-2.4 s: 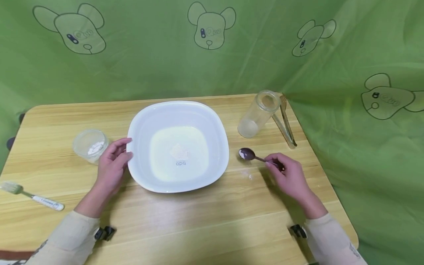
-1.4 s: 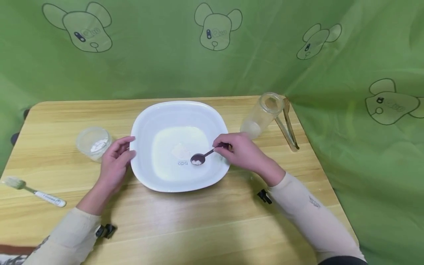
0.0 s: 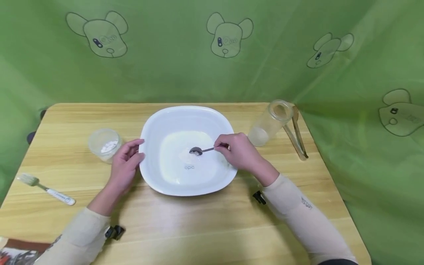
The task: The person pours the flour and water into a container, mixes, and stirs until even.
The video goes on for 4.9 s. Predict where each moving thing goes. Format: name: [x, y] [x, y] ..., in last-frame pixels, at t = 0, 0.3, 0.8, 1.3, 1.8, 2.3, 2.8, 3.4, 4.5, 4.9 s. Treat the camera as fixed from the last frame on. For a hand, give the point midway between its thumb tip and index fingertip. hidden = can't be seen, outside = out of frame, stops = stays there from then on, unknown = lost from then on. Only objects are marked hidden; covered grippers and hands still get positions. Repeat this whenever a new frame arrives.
dark brown spoon: [208, 149] [212, 155] [207, 157] [206, 149] [212, 144] [206, 154] [199, 159] [198, 149] [206, 152] [197, 152]
right hand: [227, 148] [229, 149] [226, 153] [224, 147] [226, 143] [222, 147] [218, 150] [217, 147] [224, 143] [217, 146]

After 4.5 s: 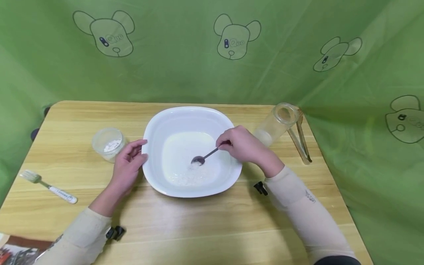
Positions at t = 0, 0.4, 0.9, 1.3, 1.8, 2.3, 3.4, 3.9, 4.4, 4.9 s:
dark brown spoon: [210, 154] [201, 153] [204, 149] [212, 144] [213, 147] [207, 154] [209, 157] [203, 169] [205, 166] [206, 154]
right hand: [228, 146] [221, 147] [224, 144] [229, 140] [230, 141] [226, 144] [226, 150] [223, 158] [224, 155] [226, 147]

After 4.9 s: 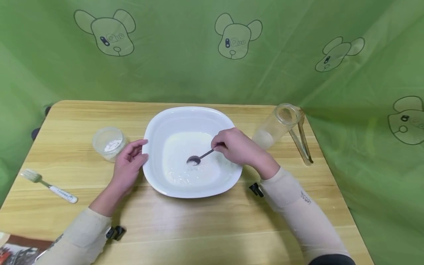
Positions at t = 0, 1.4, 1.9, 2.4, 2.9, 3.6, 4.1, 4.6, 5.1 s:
dark brown spoon: [206, 155] [200, 168] [192, 163] [190, 157] [192, 156] [191, 155] [216, 149] [213, 152] [199, 158]
right hand: [226, 148] [219, 158] [214, 157] [211, 150] [212, 151] [213, 150] [233, 144] [232, 147] [222, 150]

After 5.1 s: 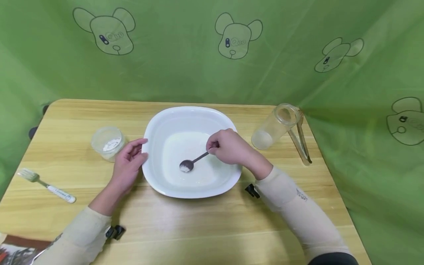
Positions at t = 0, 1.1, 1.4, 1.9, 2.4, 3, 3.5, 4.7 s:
dark brown spoon: [199, 158] [219, 165] [213, 148] [215, 143] [216, 139] [214, 138] [216, 146] [185, 158]
right hand: [222, 150] [237, 152] [233, 143] [234, 140] [234, 137] [231, 136] [234, 141] [207, 153]

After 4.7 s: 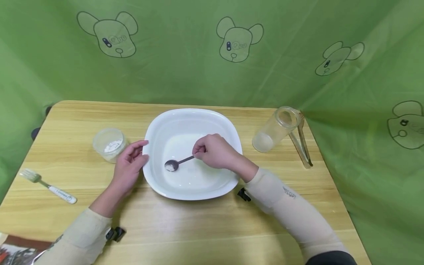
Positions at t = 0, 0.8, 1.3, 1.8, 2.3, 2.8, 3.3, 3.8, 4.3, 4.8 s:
dark brown spoon: [185, 160] [195, 157] [196, 161] [206, 164] [211, 165] [217, 163] [210, 160] [210, 151] [223, 148] [225, 163]
right hand: [207, 155] [212, 148] [216, 153] [224, 153] [230, 154] [236, 152] [231, 153] [230, 146] [240, 144] [243, 153]

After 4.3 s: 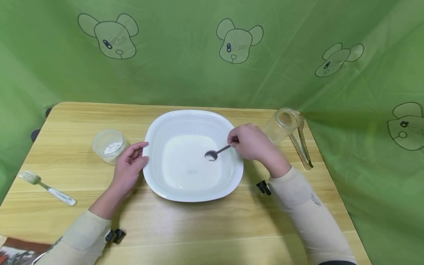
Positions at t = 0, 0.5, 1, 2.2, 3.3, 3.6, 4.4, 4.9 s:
dark brown spoon: [223, 149] [225, 164] [209, 152] [214, 143] [198, 168] [213, 144] [195, 142] [205, 145]
right hand: [240, 145] [243, 154] [230, 148] [231, 139] [218, 159] [231, 142] [212, 144] [222, 146]

